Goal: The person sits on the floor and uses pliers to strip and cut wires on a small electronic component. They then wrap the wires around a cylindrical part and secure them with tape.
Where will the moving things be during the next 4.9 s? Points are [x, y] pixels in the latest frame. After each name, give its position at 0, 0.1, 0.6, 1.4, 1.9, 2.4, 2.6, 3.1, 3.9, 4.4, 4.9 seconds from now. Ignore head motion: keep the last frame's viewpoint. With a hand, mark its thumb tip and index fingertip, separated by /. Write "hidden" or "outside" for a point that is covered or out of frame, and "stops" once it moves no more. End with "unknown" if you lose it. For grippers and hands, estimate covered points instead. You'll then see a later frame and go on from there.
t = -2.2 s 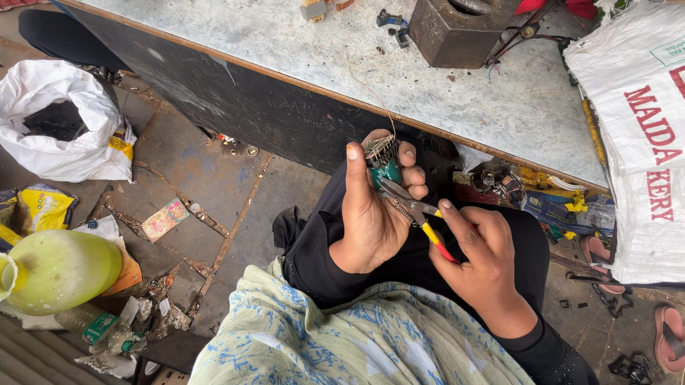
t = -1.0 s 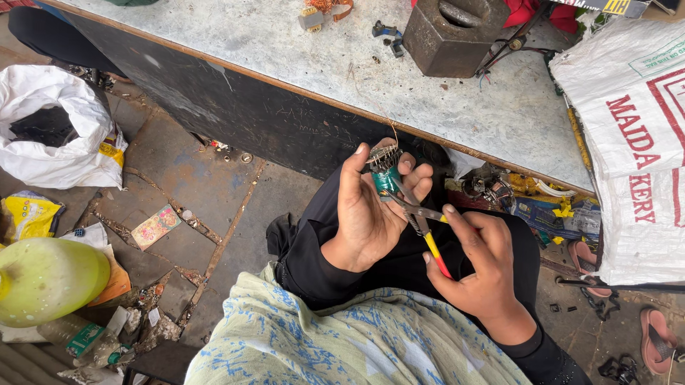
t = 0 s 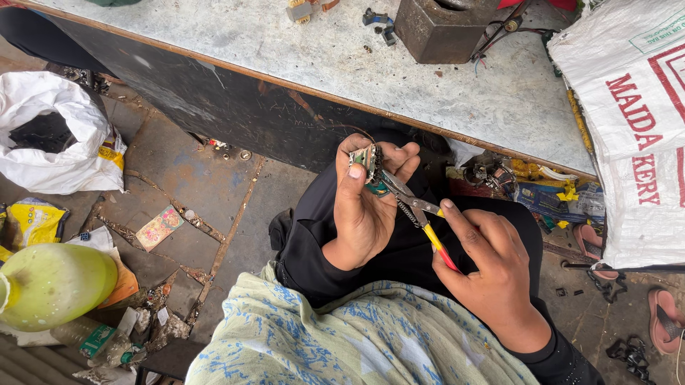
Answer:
small green-taped transformer with copper wire: [371, 170] [370, 169] [377, 168] [380, 171] [378, 171] [387, 172] [390, 173] [387, 171] [390, 179] [390, 174] [383, 184]
left hand: [355, 163]/[370, 145] [356, 166]/[365, 142] [357, 144]/[385, 140] [355, 151]/[385, 144] [355, 154]/[381, 143] [368, 140]/[402, 151] [371, 138]/[408, 153] [375, 145]/[400, 146] [374, 154]/[401, 153] [371, 147]/[399, 151] [362, 143]/[412, 140]
right hand: [441, 249]/[444, 203] [445, 247]/[444, 203] [447, 241]/[446, 196] [424, 249]/[438, 198] [436, 244]/[440, 201] [446, 259]/[439, 213] [448, 260]/[433, 217] [437, 244]/[441, 202] [446, 264]/[418, 230] [438, 263]/[420, 220] [440, 238]/[446, 199]

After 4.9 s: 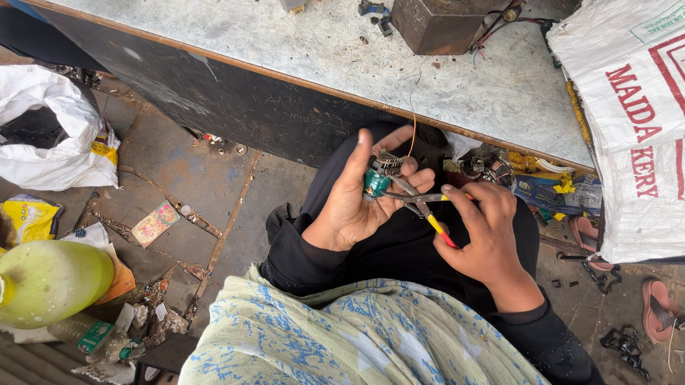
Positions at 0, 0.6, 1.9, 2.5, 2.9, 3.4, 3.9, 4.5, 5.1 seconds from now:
pliers with red and yellow handles: [426, 204] [421, 218] [428, 224] [427, 244] [427, 228] [427, 229] [418, 230] [418, 220] [429, 197]
small green-taped transformer with copper wire: [381, 175] [383, 182] [384, 187] [349, 175] [379, 186] [382, 193] [380, 187] [370, 171] [349, 149]
left hand: [360, 134]/[411, 130] [381, 143]/[413, 153] [385, 149]/[407, 147] [327, 123]/[349, 138] [348, 135]/[397, 153] [387, 152]/[396, 158] [379, 148]/[398, 146] [396, 162]/[393, 151] [322, 116]/[351, 118]
right hand: [439, 230]/[446, 190] [425, 258]/[417, 210] [433, 264]/[435, 209] [444, 287]/[415, 234] [430, 267]/[430, 212] [434, 260]/[431, 212] [417, 258]/[420, 215] [424, 264]/[417, 218] [439, 235]/[444, 184]

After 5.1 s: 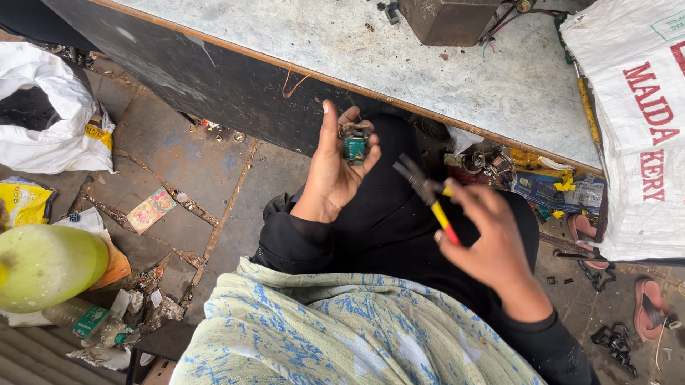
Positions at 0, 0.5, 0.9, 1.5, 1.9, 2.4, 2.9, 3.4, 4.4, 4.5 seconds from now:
pliers with red and yellow handles: [433, 196] [479, 113] [494, 102] [494, 102] [494, 102] [494, 102] [494, 102] [494, 102] [487, 116] [491, 124]
small green-taped transformer with copper wire: [354, 144] [392, 167] [405, 180] [432, 181] [434, 186] [420, 194] [427, 174] [435, 181] [388, 158] [386, 153]
left hand: [327, 109]/[357, 112] [383, 151]/[402, 139] [396, 159]/[421, 151] [441, 202]/[438, 166] [438, 204]/[445, 176] [409, 201]/[424, 178] [416, 183]/[431, 152] [436, 202]/[441, 167] [380, 147]/[391, 131] [377, 147]/[386, 125]
right hand: [443, 236]/[451, 185] [467, 133]/[483, 111] [418, 189]/[418, 177] [447, 186]/[453, 187] [444, 196]/[449, 197] [506, 179]/[507, 184] [466, 196]/[469, 183] [452, 194]/[461, 179] [463, 153]/[494, 111] [475, 163]/[500, 120]

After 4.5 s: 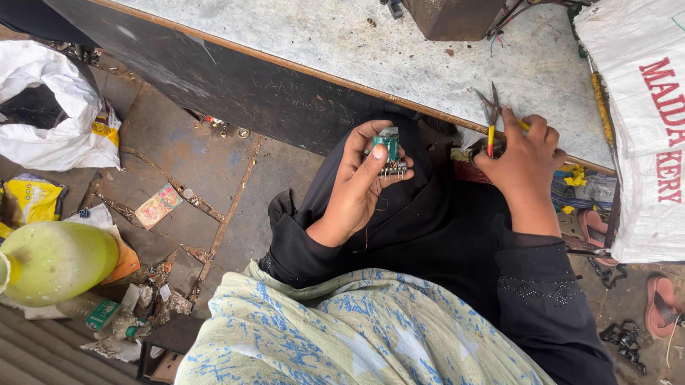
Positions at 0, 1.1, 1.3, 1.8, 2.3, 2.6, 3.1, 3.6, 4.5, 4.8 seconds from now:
pliers with red and yellow handles: [499, 119] [443, 225] [443, 226] [436, 231] [428, 237] [430, 232] [451, 228] [442, 228] [522, 113] [541, 101]
small green-taped transformer with copper wire: [389, 153] [399, 174] [404, 175] [388, 181] [379, 193] [385, 194] [398, 191] [403, 192] [405, 162] [410, 165]
left hand: [379, 147]/[389, 124] [379, 167]/[417, 142] [369, 185]/[420, 140] [396, 202]/[419, 175] [397, 226]/[404, 196] [406, 224]/[410, 193] [417, 227]/[426, 178] [423, 229]/[439, 175] [380, 153]/[411, 146] [393, 158]/[417, 149]
right hand: [482, 160]/[508, 115] [456, 268]/[423, 215] [471, 265]/[422, 228] [455, 264]/[414, 228] [433, 269]/[421, 230] [433, 255]/[436, 219] [447, 252]/[455, 210] [443, 246]/[452, 210] [512, 131]/[529, 103] [492, 130]/[497, 101]

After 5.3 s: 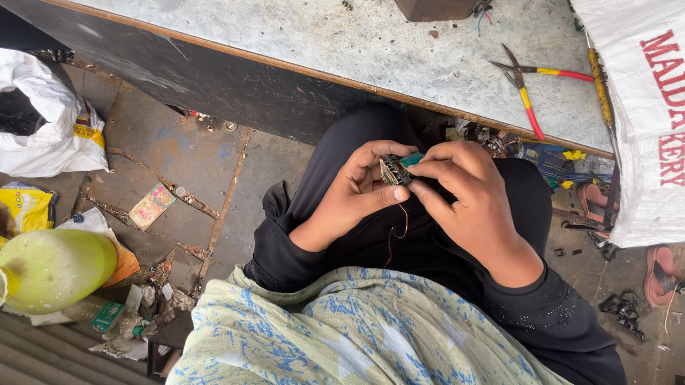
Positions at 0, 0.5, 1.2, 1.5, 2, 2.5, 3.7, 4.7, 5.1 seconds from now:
small green-taped transformer with copper wire: [399, 169] [406, 172] [417, 188] [419, 191] [411, 198] [426, 225] [415, 193] stops
left hand: [404, 193]/[408, 153] [379, 158]/[408, 151] [420, 217]/[429, 169] [419, 219]/[429, 175] [412, 223]/[418, 188] [394, 223]/[434, 205] [409, 224]/[423, 167] [399, 201]/[418, 160] [405, 207]/[422, 165]
right hand: [415, 182]/[418, 169] [411, 201]/[420, 196] [442, 184]/[450, 160] [440, 187]/[443, 179] [434, 199]/[435, 186] [444, 227]/[444, 225] [438, 201]/[440, 192] [480, 218]/[452, 200] [433, 204]/[442, 196]

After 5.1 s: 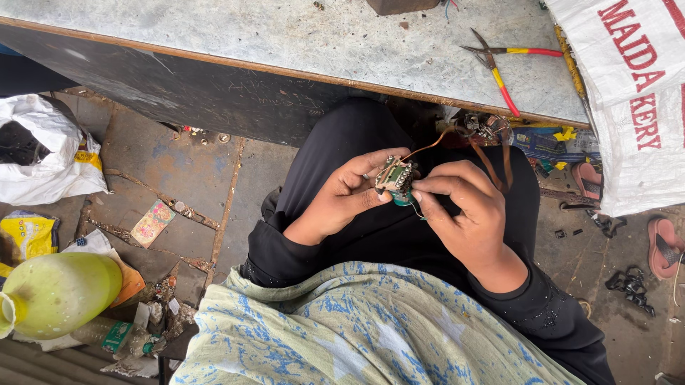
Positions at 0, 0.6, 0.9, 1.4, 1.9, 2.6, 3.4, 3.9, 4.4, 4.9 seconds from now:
small green-taped transformer with copper wire: [397, 180] [385, 174] [393, 179] [395, 181] [389, 178] [389, 183] [403, 194] [384, 169] [400, 189] [375, 158]
left hand: [390, 197]/[403, 154] [369, 179]/[396, 140] [387, 190]/[399, 148] [387, 191]/[394, 150] [384, 188]/[390, 147] [383, 192]/[388, 151] [389, 196]/[402, 169] [375, 181]/[373, 138] [386, 188]/[398, 163] [372, 172]/[366, 127]
right hand: [416, 191]/[423, 183] [406, 194]/[414, 176] [405, 196]/[417, 175] [409, 195]/[416, 176] [406, 194]/[413, 185] [404, 196]/[412, 184] [414, 192]/[425, 185] [413, 182]/[412, 165] [416, 185]/[420, 178] [424, 188]/[420, 188]

